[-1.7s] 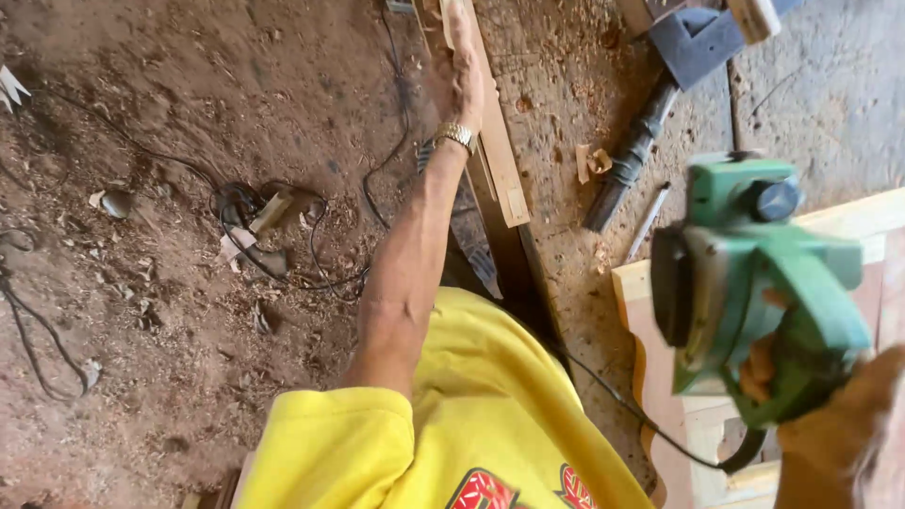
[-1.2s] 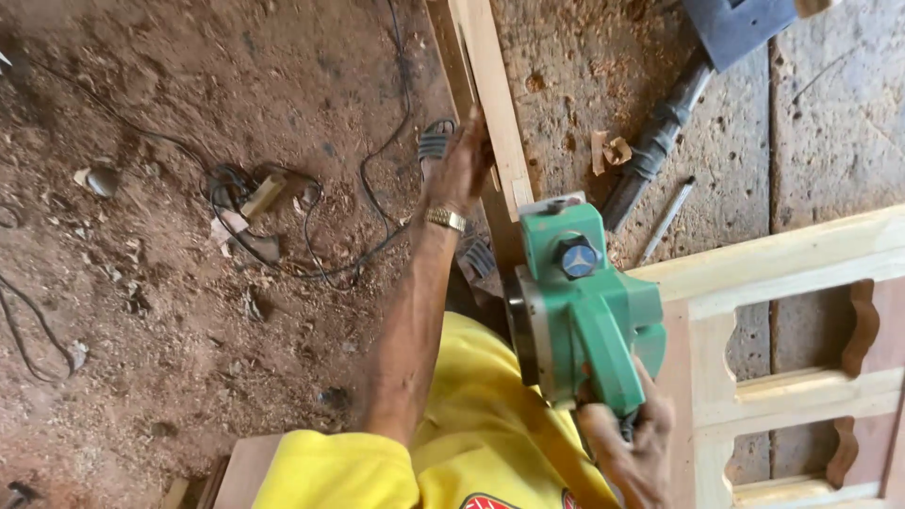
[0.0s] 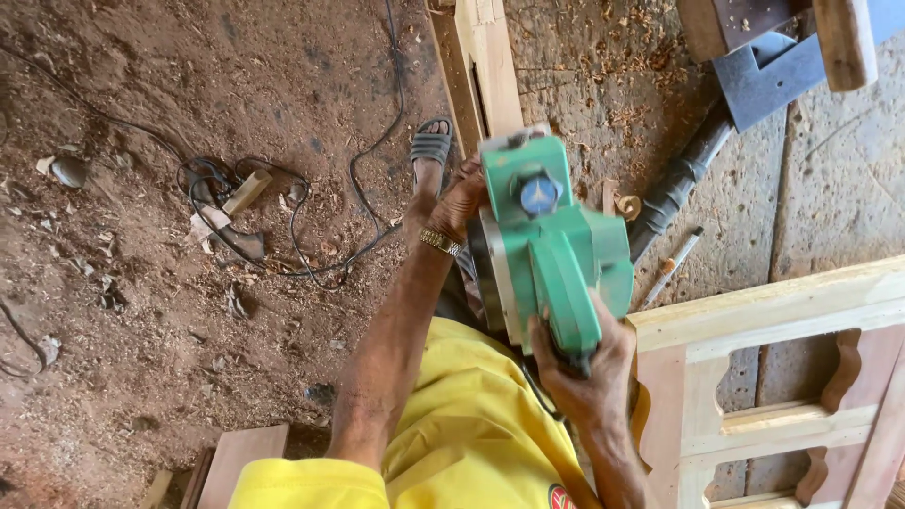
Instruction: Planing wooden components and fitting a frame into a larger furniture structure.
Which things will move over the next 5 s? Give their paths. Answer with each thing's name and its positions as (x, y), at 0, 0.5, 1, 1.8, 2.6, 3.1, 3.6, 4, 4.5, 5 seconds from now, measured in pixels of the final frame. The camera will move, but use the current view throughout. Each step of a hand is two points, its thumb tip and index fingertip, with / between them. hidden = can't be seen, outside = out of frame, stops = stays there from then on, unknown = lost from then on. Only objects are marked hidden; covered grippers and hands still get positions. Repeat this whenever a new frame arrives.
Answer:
green electric hand planer: (552, 252) (815, 378) (698, 423) (599, 406) (573, 387) (561, 321) (545, 240) (631, 345) (570, 368) (552, 294)
small wooden door frame with arched opening: (492, 99) (500, 146) (386, 249) (492, 161) (507, 156) (502, 129) (495, 90) (507, 145) (509, 165) (500, 123)
left hand: (495, 175)/(500, 152) (518, 105)/(501, 112) (396, 254)/(385, 236) (482, 143)/(492, 173) (476, 83)/(482, 47) (486, 95)/(479, 59) (469, 83)/(490, 69) (478, 95)/(489, 63) (478, 104)/(498, 78) (425, 97)/(449, 76)
right hand: (530, 327)/(545, 316) (782, 451)/(834, 427) (665, 496)/(698, 463) outside/(606, 444) (556, 452)/(571, 439) (550, 396)/(562, 389) (529, 319)/(542, 302) (606, 428)/(623, 420) (559, 438)/(569, 421) (541, 368)/(554, 360)

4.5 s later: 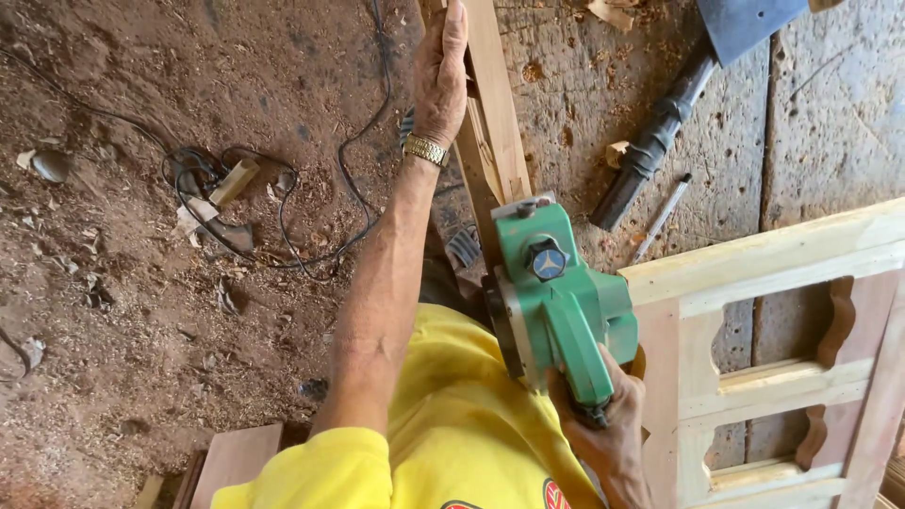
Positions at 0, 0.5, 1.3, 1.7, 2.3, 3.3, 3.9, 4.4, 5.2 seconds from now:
green electric hand planer: (560, 308) (538, 222) (837, 188) (836, 177) (825, 201) (819, 198) (820, 199) (720, 311) (576, 212)
small wooden door frame with arched opening: (492, 99) (483, 65) (480, 64) (488, 63) (531, 148) (498, 175) (488, 68) (478, 24) (477, 22)
left hand: (457, 24)/(478, 6) (404, 33)/(430, 19) (526, 169)/(499, 133) (533, 163)/(506, 159) (518, 123)/(507, 30) (512, 284)/(529, 216) (539, 158)/(505, 96) (453, 71)/(511, 63) (497, 80)/(463, 26)
right hand: (550, 380)/(560, 362) (529, 299)/(542, 288) outside (895, 154)/(883, 177) (873, 166)/(872, 186) (861, 170)/(860, 187) outside/(872, 185) (864, 372)/(757, 346) (572, 316)/(588, 289)

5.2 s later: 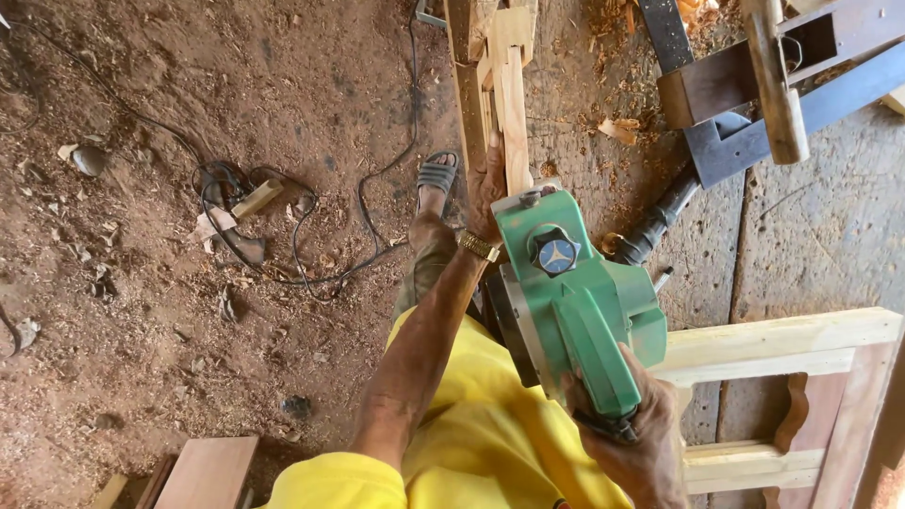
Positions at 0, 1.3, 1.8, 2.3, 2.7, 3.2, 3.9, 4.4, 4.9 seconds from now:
green electric hand planer: (577, 304) (672, 286) (643, 393) (677, 449) (669, 439) (678, 417) (575, 371) (560, 307) (562, 258)
small wooden door frame with arched opening: (511, 127) (509, 142) (512, 152) (517, 148) (449, 337) (510, 176) (524, 143) (524, 126) (522, 112)
left hand: (520, 172)/(499, 131) (478, 160)/(482, 130) (520, 163)/(524, 161) (504, 202)/(523, 201) (496, 351)/(483, 341) (539, 150)/(517, 188) (505, 72)/(503, 115) (492, 75)/(505, 119) (495, 84)/(503, 65)
right hand: (565, 390)/(581, 370) (656, 372)/(681, 356) (624, 453)/(638, 449) (658, 489)/(668, 487) (665, 488)/(669, 467) (646, 459)/(662, 453) (543, 435)/(562, 415) (536, 386)/(553, 376) (532, 344)/(550, 335)

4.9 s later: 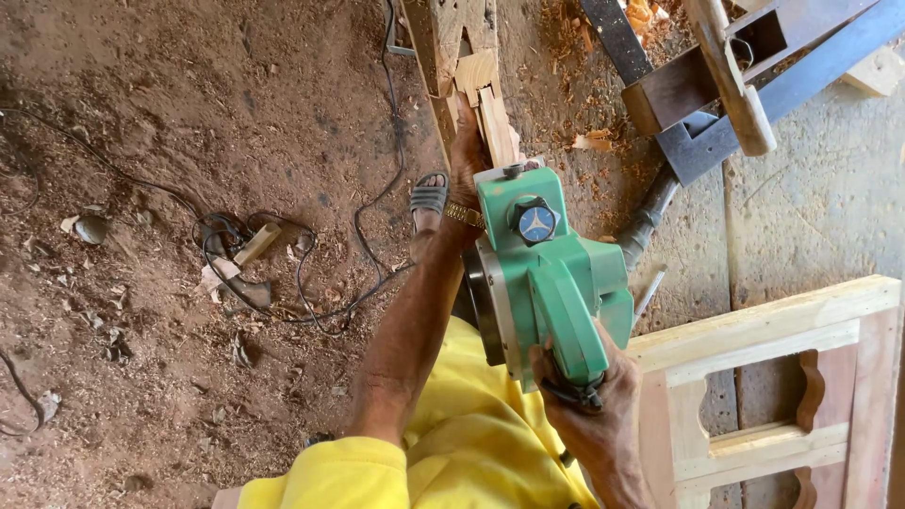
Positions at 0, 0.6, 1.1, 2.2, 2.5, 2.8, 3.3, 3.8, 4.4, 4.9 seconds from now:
green electric hand planer: (549, 276) (615, 305) (595, 394) (549, 271) (642, 306) (760, 297) (764, 270) (739, 287) stops
small wooden door frame with arched opening: (496, 134) (502, 159) (502, 166) (494, 130) (504, 166) (499, 169) (580, 396) outside outside outside
left hand: (465, 114)/(472, 93) (468, 111)/(471, 95) (464, 118)/(478, 83) (468, 118)/(472, 99) (505, 212)/(496, 159) (559, 245)/(512, 207) (574, 401)/(554, 340) outside outside outside
right hand: (534, 360)/(550, 349) (605, 398)/(621, 383) (592, 483)/(611, 459) (540, 352)/(556, 330) (676, 395)/(698, 352) (781, 318)/(807, 323) (842, 318)/outside outside outside outside

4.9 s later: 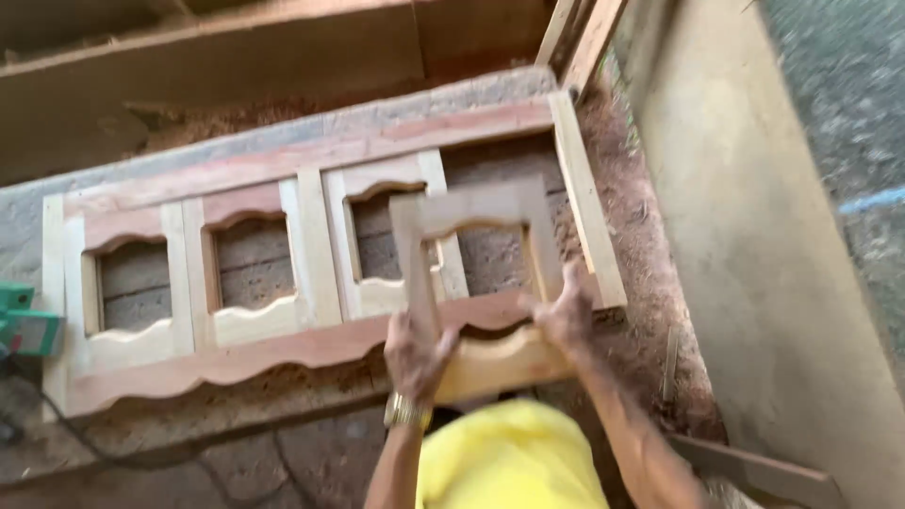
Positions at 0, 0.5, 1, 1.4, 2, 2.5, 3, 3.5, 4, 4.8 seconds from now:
small wooden door frame with arched opening: (481, 290) (507, 212) (511, 184) stops
small wooden door frame with arched opening: (389, 233) (389, 233) (389, 233) (389, 233) (389, 233) (389, 233) (391, 222) (394, 223) (385, 213) (285, 231)
left hand: (457, 329)/(422, 312) (474, 246)/(452, 225) (481, 231)/(459, 214) (468, 201)/(440, 206) (481, 224)/(455, 208) (482, 216)/(453, 215) (441, 205)/(430, 223) (446, 210)/(432, 225) (444, 194)/(434, 216) (358, 231)/(336, 243)
right hand: (517, 303)/(555, 271) (551, 220)/(572, 186) (550, 198)/(572, 162) (552, 201)/(566, 167) (551, 198)/(568, 164) (550, 202)/(562, 171) (548, 193)/(562, 160) (548, 197)/(564, 170) (545, 194)/(563, 171) (543, 190)/(558, 169)

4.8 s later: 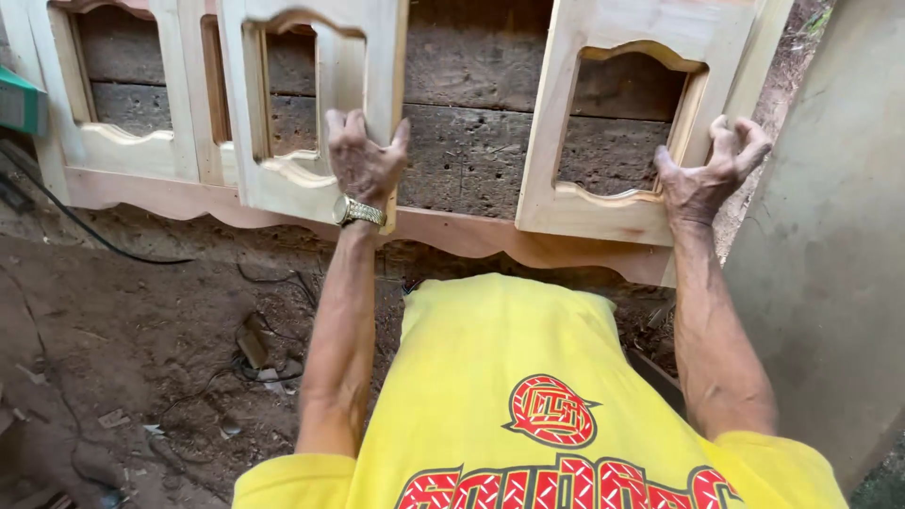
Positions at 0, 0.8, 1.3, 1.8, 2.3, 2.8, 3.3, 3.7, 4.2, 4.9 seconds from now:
small wooden door frame with arched opening: (314, 92) (328, 111) stops
left hand: (410, 120)/(378, 131) (561, 151)/(532, 149) (558, 144)/(529, 148) (561, 145)/(533, 147) (554, 142)/(519, 144) (559, 147)/(520, 147) (560, 155)/(523, 149) (555, 150)/(524, 150) (553, 140)/(528, 125) (559, 147)/(526, 129)
right hand: (669, 142)/(709, 125) (670, 142)/(722, 119) (667, 140)/(719, 107) (670, 132)/(720, 107) (668, 143)/(721, 115) (671, 132)/(719, 106) (661, 142)/(708, 109) (667, 131)/(754, 98) (667, 130)/(728, 81) (673, 97)/(731, 44)

